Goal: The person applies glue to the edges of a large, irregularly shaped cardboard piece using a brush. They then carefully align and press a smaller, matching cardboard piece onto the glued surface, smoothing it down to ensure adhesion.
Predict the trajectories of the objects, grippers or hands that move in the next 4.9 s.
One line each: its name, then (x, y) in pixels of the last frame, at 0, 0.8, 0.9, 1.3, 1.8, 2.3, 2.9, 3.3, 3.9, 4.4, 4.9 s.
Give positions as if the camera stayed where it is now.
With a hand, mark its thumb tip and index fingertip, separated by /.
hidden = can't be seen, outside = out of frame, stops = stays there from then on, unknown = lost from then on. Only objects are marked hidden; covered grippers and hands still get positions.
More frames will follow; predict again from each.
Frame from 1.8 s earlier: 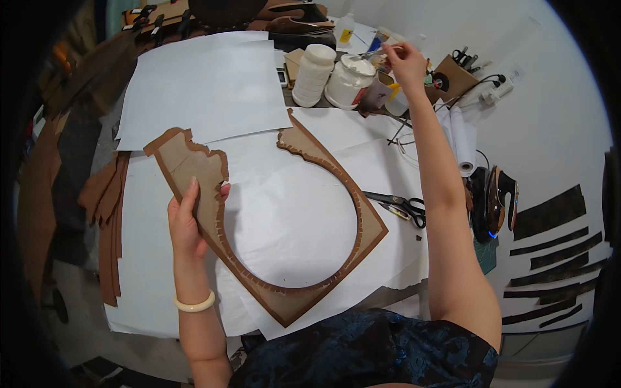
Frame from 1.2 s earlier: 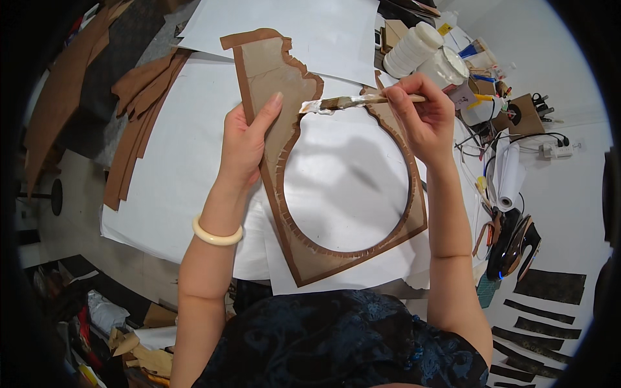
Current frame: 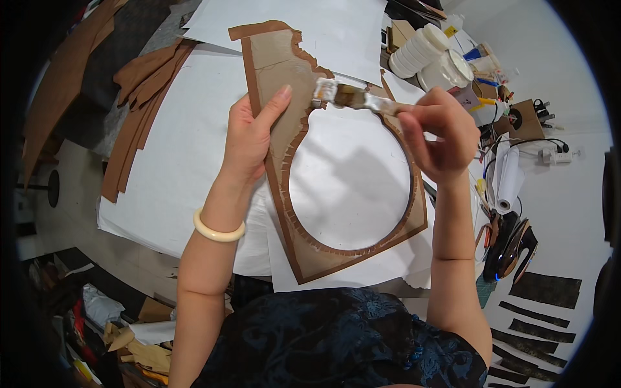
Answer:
brown-edged cardboard panel with round cutout: (284, 128) (285, 129) (285, 129) (285, 130) (289, 132) (293, 137) (295, 138) (295, 138) (292, 134) stops
wooden-handled glue brush: (372, 101) (385, 78) (379, 82) (385, 83) (369, 57) (379, 24) (373, 23) (364, 32) (377, 84) (378, 111) (389, 121)
left hand: (284, 89)/(295, 89) (287, 90)/(295, 89) (287, 90)/(295, 89) (287, 92)/(295, 90) (291, 93)/(298, 88) (296, 95)/(295, 76) (298, 97)/(294, 73) (298, 98)/(294, 73) (293, 95)/(291, 73) stops
right hand: (391, 107)/(406, 114) (428, 72)/(417, 63) (418, 74)/(408, 67) (421, 77)/(412, 70) (405, 45)/(390, 41) (429, 31)/(413, 19) (418, 11)/(405, 11) (412, 18)/(400, 20) (413, 67)/(407, 69) (411, 102)/(404, 104) (420, 111)/(415, 112)

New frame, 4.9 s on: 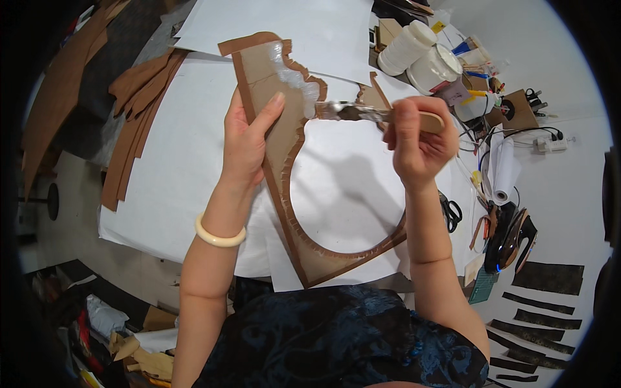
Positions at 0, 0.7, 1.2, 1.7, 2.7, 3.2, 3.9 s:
wooden-handled glue brush: (375, 115) (465, 62) (448, 63) stops
left hand: (282, 96)/(279, 80) (272, 97)/(276, 90) stops
right hand: (407, 105)/(402, 107) (476, 69)/(477, 69) (322, 119)/(318, 115) (306, 123)/(309, 124) (302, 118)/(314, 120) (312, 114)/(311, 108) (326, 101)/(335, 89)

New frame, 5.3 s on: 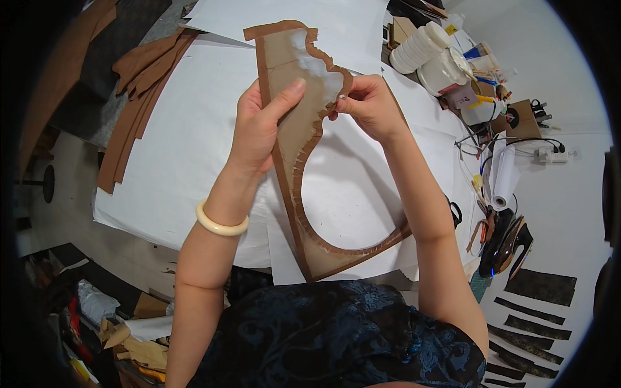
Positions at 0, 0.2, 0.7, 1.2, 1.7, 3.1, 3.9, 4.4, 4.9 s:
left hand: (300, 82)/(305, 76) (304, 85)/(307, 79) (296, 82)/(298, 78) (301, 86)/(304, 79) (305, 91)/(309, 83) (300, 89)/(303, 82) (301, 90)/(303, 84) (310, 96)/(311, 86) (308, 94)/(309, 85)
right hand: (332, 104)/(328, 102) (337, 109)/(333, 106) (321, 103)/(329, 104) (326, 97)/(333, 102) (334, 102)/(345, 103) (353, 83)/(339, 85) (350, 84)/(351, 81) (356, 85)/(362, 74) (355, 89)/(354, 80)

